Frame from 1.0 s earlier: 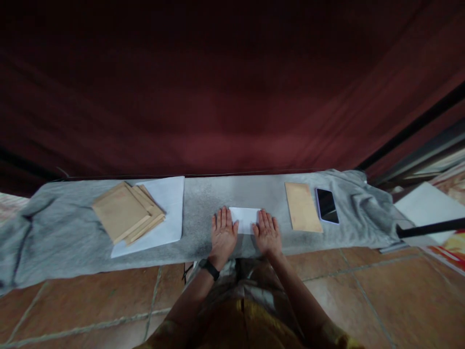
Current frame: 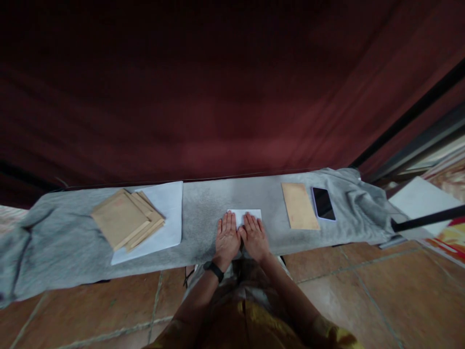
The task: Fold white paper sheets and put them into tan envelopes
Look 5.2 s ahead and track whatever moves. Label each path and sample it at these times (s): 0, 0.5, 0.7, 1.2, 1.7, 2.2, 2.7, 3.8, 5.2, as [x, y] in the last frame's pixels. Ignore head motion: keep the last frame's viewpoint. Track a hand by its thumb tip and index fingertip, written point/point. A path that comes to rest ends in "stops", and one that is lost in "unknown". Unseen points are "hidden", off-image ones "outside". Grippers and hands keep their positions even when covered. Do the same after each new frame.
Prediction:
left hand: [236, 230]/[233, 215] [233, 231]/[227, 218] [229, 233]/[225, 218] [250, 227]/[247, 213] [235, 229]/[231, 216] [226, 236]/[235, 228] [230, 224]/[233, 223] [227, 214]/[229, 211] [232, 227]/[228, 214]
right hand: [242, 230]/[243, 217] [252, 232]/[257, 217] [254, 233]/[259, 218] [256, 233]/[259, 218] [254, 233]/[259, 218] [255, 232]/[259, 218] [271, 225]/[265, 216] [258, 223]/[259, 226] [246, 226]/[250, 213]

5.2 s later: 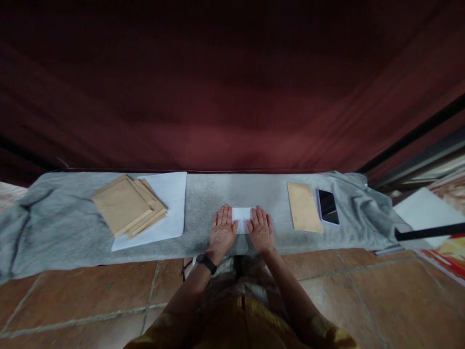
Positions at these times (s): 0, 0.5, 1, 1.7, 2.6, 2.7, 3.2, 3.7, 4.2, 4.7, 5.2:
left hand: [235, 223]/[231, 209] [245, 224]/[245, 211] [241, 223]/[240, 210] [236, 223]/[232, 209] [251, 240]/[251, 224] [250, 239]/[251, 223] [243, 239]/[237, 221] [252, 225]/[248, 210] [236, 222]/[236, 208] [232, 221]/[230, 207] [228, 213]/[230, 210]
right hand: [249, 223]/[253, 210] [250, 223]/[253, 210] [249, 221]/[250, 210] [251, 224]/[257, 211] [251, 231]/[251, 217] [249, 234]/[249, 219] [256, 237]/[259, 220] [256, 235]/[259, 220] [243, 223]/[245, 210] [254, 222]/[258, 208] [255, 222]/[258, 209]

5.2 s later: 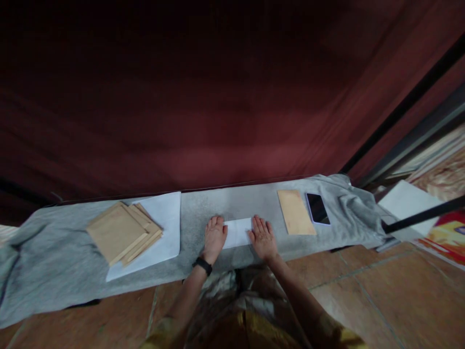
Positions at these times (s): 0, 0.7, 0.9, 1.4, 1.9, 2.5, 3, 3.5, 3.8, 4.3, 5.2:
left hand: [223, 227]/[225, 224] [228, 241]/[232, 244] [227, 250]/[233, 248] [230, 243]/[234, 237] [241, 244]/[238, 229] [244, 245]/[243, 230] [233, 239]/[229, 224] [240, 237]/[235, 222] [232, 239]/[232, 223] [233, 239]/[229, 224] [235, 251]/[232, 234]
right hand: [250, 232]/[252, 219] [266, 229]/[257, 227] [263, 237]/[254, 233] [237, 238]/[235, 225] [245, 224]/[242, 216] [243, 233]/[240, 222] [247, 240]/[249, 223] [250, 238]/[251, 223] [237, 236]/[238, 223] [245, 234]/[248, 220] [243, 237]/[245, 222]

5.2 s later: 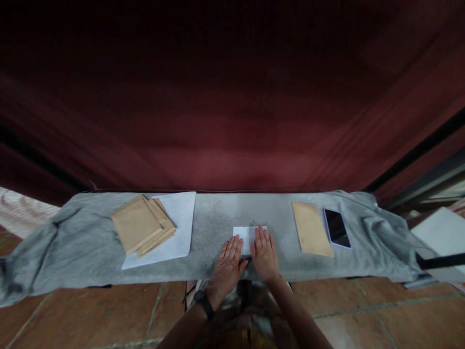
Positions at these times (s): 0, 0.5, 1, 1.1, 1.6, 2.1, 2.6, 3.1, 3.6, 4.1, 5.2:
folded white paper sheet: [250, 240] [251, 240] [251, 239] [251, 240] [252, 240] [249, 239] [255, 246] [256, 233] [256, 244] [252, 238] [252, 240]
left hand: [244, 260]/[242, 241] [254, 253]/[253, 237] [244, 246]/[241, 230] [244, 246]/[241, 231] [246, 249]/[242, 232] [231, 255]/[243, 247] [242, 238]/[244, 239] [242, 242]/[242, 244] [243, 241]/[239, 242] [244, 243]/[240, 245] [270, 242]/[269, 230]
right hand: [253, 246]/[256, 230] [261, 254]/[261, 237] [256, 252]/[260, 236] [254, 248]/[258, 234] [261, 244]/[267, 229] [265, 244]/[267, 229] [272, 247]/[268, 248] [271, 238]/[266, 237] [268, 231]/[264, 230] [258, 253]/[258, 238] [267, 263]/[262, 249]

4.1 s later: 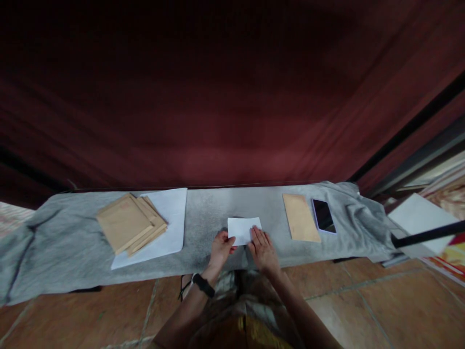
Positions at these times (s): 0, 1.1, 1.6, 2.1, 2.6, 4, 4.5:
left hand: [237, 236]/[233, 238] [262, 233]/[261, 223] [261, 257]/[262, 241] [250, 271]/[247, 248] [248, 259]/[246, 243] [232, 227]/[235, 219] [253, 244]/[249, 228]
right hand: [250, 244]/[250, 231] [260, 254]/[255, 241] [253, 237]/[249, 226] [258, 239]/[257, 223] [256, 251]/[254, 234] [260, 228]/[258, 228] [255, 238]/[253, 225]

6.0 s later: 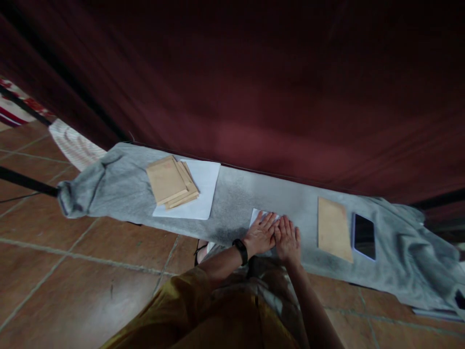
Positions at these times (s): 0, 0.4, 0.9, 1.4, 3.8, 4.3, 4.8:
tan envelope: [166, 179] [166, 179] [166, 179] [166, 179] [148, 182] [235, 217] [239, 225]
left hand: [277, 239]/[280, 222] [272, 235]/[274, 218] [262, 231]/[260, 212] [263, 234]/[258, 213] [158, 195]/[155, 201] [254, 248]/[251, 246] unknown
right hand: [278, 232]/[279, 219] [276, 231]/[280, 218] [278, 234]/[285, 220] [271, 246]/[276, 230] [271, 246]/[278, 230] [256, 238]/[253, 230] [269, 238]/[263, 236]

